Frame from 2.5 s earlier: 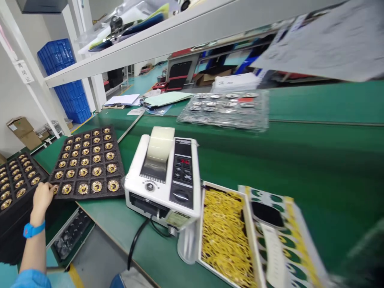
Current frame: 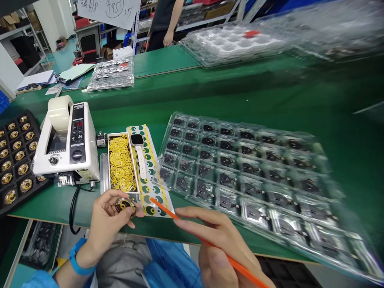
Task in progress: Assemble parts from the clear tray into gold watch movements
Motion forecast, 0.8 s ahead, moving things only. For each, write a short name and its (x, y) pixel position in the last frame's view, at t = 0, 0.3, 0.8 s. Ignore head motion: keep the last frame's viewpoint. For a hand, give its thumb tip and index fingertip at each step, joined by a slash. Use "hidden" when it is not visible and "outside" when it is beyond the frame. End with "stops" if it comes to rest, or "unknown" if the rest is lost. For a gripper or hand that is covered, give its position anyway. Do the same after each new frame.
orange plastic pry stick: (207, 243) (195, 270) (156, 237)
left hand: (137, 206)/(127, 199) (137, 207)/(130, 204) (128, 210)/(134, 203)
right hand: (212, 244)/(173, 223) (169, 235)/(151, 229) (142, 214)/(134, 212)

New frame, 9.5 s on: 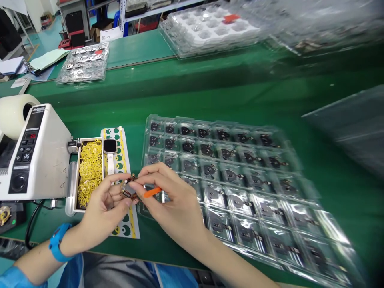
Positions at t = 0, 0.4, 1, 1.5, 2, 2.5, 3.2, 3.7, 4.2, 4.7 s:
orange plastic pry stick: (156, 191) (149, 182) (149, 210) (151, 210) (150, 214) (148, 208) (151, 205) (153, 213) (147, 217) (143, 221)
round gold watch case: (130, 190) (123, 185) (118, 189) (121, 193) (121, 195) (120, 193) (121, 197) (127, 197) (127, 199) (127, 201)
small black watch part: (129, 189) (120, 185) hidden hidden hidden hidden hidden hidden hidden hidden
left hand: (139, 199)/(132, 179) (128, 182)/(120, 177) (120, 189)/(122, 192) (129, 195)/(125, 186) (123, 195)/(128, 186) (124, 194)/(125, 186) (132, 199)/(120, 198) (114, 202)/(128, 192) (4, 216)/(31, 216) (10, 226)/(17, 242)
right hand: (138, 180)/(135, 189) (131, 179)/(128, 179) (135, 195)/(125, 195) (131, 191)/(126, 189) (131, 197)/(125, 193) (130, 192)/(126, 195) (130, 193)/(139, 215) (120, 201)/(132, 221) unknown

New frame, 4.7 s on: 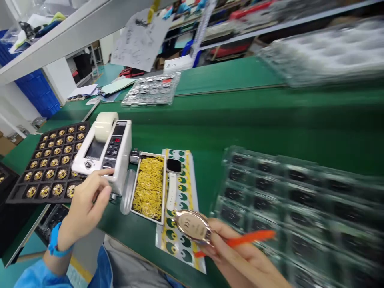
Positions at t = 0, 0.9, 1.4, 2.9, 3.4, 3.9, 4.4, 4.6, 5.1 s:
orange plastic pry stick: (233, 243) (243, 246) (240, 248) hidden hidden (240, 287) (205, 263) outside outside
round gold watch case: (193, 226) (206, 244) (200, 241) hidden (244, 132) stops
round gold watch case: (28, 176) hidden hidden (28, 178) (95, 209) (186, 216) (195, 220) (205, 225) (194, 223)
left hand: (107, 188)/(110, 201) (199, 235)/(188, 250) (184, 226)/(174, 232) (31, 172)/(29, 172) (91, 198)/(95, 191) (162, 224)/(164, 209) (169, 226)/(170, 208) (174, 233)/(174, 210) (181, 229)/(175, 217)
right hand: (207, 232)/(190, 229) (226, 244)/(211, 256) (226, 245)/(209, 255) unknown

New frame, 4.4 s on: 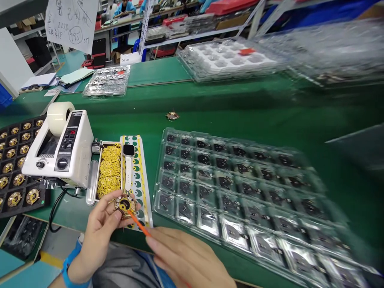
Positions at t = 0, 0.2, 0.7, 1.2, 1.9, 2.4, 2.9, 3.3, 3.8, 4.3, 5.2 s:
orange plastic pry stick: (147, 233) (173, 246) (171, 248) (167, 270) (154, 245) (132, 208) (241, 178) (227, 154) (179, 259) (169, 266) (160, 226)
round gold watch case: (125, 205) (131, 209) (125, 209) (124, 218) (127, 216) (97, 206) (104, 209) (100, 210) (140, 216) (133, 231) (128, 222)
small black watch part: hidden hidden hidden hidden hidden hidden hidden hidden (140, 220) (133, 238) (130, 226)
left hand: (122, 209)/(123, 192) (126, 214)/(126, 193) (131, 209)/(128, 198) (128, 216)/(129, 214) (123, 220)/(132, 201) (95, 207)/(95, 197) (111, 211)/(103, 198) (105, 211)/(99, 199) (141, 222)/(146, 236) (135, 237)/(125, 257) (124, 234)/(129, 209)
right hand: (162, 255)/(145, 236) (159, 234)/(145, 225) (168, 245)/(145, 230) (151, 234)/(140, 232) (136, 221)/(136, 233) (132, 207)/(126, 209) (238, 174)/(218, 170) (206, 155)/(212, 158) (166, 250)/(142, 232) (148, 260)/(129, 251) (136, 218)/(136, 231)

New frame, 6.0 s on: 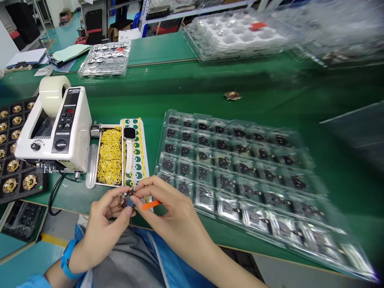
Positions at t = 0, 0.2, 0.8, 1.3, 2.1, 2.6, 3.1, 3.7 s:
orange plastic pry stick: (151, 205) (148, 206) (147, 196) (185, 235) (160, 232) (159, 231) (161, 227) (155, 229)
round gold watch case: (128, 200) (127, 200) (125, 201) (121, 205) (124, 209) (124, 209) (125, 214) (124, 211)
left hand: (132, 207)/(132, 190) (135, 203)/(131, 190) (129, 199)/(125, 192) (128, 203)/(122, 204) (127, 210)/(133, 198) (127, 212)/(134, 200) (134, 210)/(122, 210) (132, 208)/(127, 215)
right hand: (138, 195)/(134, 204) (138, 194)/(134, 202) (133, 195)/(137, 206) (137, 236)/(122, 239) (138, 213)/(131, 207) (137, 209)/(131, 206) (137, 209)/(133, 215) (133, 211)/(134, 227)

